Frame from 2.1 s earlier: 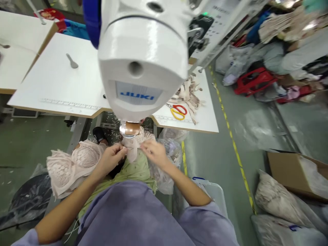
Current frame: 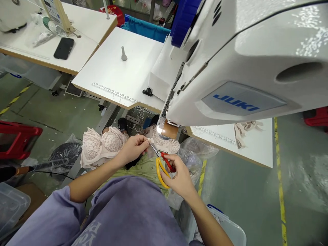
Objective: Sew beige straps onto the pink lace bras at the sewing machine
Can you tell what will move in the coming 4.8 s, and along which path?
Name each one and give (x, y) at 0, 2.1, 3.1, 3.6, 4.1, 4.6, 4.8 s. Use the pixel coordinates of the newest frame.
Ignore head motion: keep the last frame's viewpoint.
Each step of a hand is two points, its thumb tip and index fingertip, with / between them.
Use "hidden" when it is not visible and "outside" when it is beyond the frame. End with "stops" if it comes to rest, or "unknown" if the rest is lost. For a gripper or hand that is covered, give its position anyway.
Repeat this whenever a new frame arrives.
red and yellow scissors: (162, 163) hidden hidden hidden hidden hidden (222, 120)
pink lace bra: (156, 145) (154, 134) (154, 130) (154, 130) (155, 129) (157, 131) (158, 132)
left hand: (152, 142)/(147, 149) (164, 157)/(167, 134) (160, 146)/(165, 129) (161, 145)/(165, 129) (159, 146)/(163, 129) (161, 148)/(167, 131) (164, 149)/(170, 132)
right hand: (162, 170)/(164, 158) (177, 128)/(179, 125) (177, 118)/(174, 113) unknown

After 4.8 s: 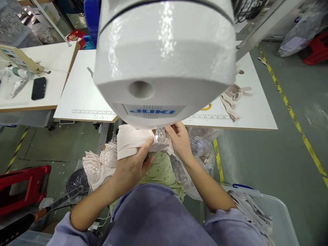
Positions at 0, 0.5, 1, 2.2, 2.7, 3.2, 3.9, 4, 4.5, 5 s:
pink lace bra: (141, 141) (142, 142) (150, 155) (158, 170) (163, 154) (166, 145) (151, 144) (154, 143) (163, 140) (163, 140)
pink lace bra: (101, 164) (101, 164) (101, 164) (101, 164) (101, 164) (101, 164) (102, 169) (102, 170) (187, 202) (167, 172)
left hand: (151, 156)/(152, 138) (156, 159)/(159, 139) (168, 177)/(162, 162) (153, 172)/(153, 179) unknown
right hand: (166, 125)/(165, 123) (164, 134)/(164, 131) (162, 153)/(161, 149) (167, 174)/(165, 178) unknown

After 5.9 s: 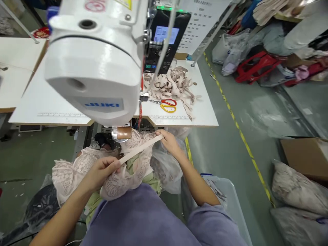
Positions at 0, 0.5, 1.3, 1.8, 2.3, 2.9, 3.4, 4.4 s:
pink lace bra: (128, 175) (129, 174) (123, 151) (125, 154) (123, 156) (123, 155) (126, 152) (129, 148)
beige strap: (141, 148) (142, 157) (127, 136) (127, 134) (129, 134) (129, 134) (128, 134) hidden
left hand: (121, 162)/(117, 174) (141, 160)/(139, 172) (117, 144)/(121, 134) (121, 145)/(128, 139) (120, 137)/(125, 135) (120, 137)/(126, 134) (117, 138)/(122, 135) (115, 140)/(119, 135)

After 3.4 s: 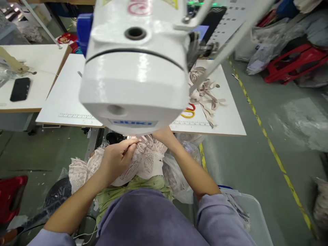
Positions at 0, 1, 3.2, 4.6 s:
pink lace bra: (142, 161) (145, 156) (142, 153) (137, 166)
beige strap: (145, 140) hidden hidden (146, 188)
left hand: (134, 145)/(138, 141) (131, 146)/(135, 141) (127, 141)/(132, 139) (124, 158)/(126, 166)

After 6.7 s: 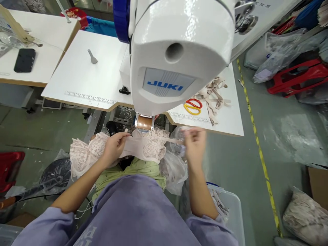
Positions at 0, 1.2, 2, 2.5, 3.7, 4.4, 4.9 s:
beige strap: (172, 140) (146, 148) (141, 151) (139, 151) (149, 148) (150, 124) hidden
left hand: (125, 137)/(129, 136) (135, 153)/(140, 153) (140, 151)/(138, 153) (135, 147)/(134, 153) (141, 146)/(144, 147) (135, 131)/(142, 129) (134, 132)/(142, 127)
right hand: (187, 132)/(190, 131) (150, 149)/(149, 151) (140, 158)/(136, 158) (138, 158)/(134, 158) (145, 148)/(144, 154) (150, 124)/(155, 132) (151, 127)/(147, 123)

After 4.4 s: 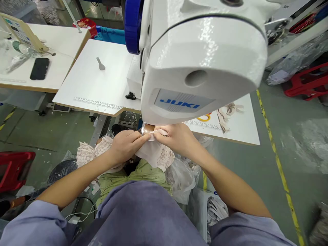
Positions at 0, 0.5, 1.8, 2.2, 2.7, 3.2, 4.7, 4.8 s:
pink lace bra: (155, 150) (154, 150) (161, 144) (162, 143) (161, 143) (158, 143) (142, 159) (145, 159)
beige strap: (158, 132) hidden hidden hidden hidden hidden (138, 146) (140, 146)
left hand: (143, 138)/(149, 136) (141, 140)/(149, 135) (142, 138)/(149, 131) (142, 137)/(149, 131) (140, 138)/(148, 130) (142, 136)/(144, 129) (135, 146)/(138, 148) (137, 147)/(139, 152)
right hand: (158, 132)/(164, 141) (159, 135)/(155, 130) (161, 127)/(162, 131) (161, 127)/(159, 130) (160, 127)/(159, 130) (160, 129)/(165, 130) (140, 151)/(138, 143) (140, 149)/(139, 142)

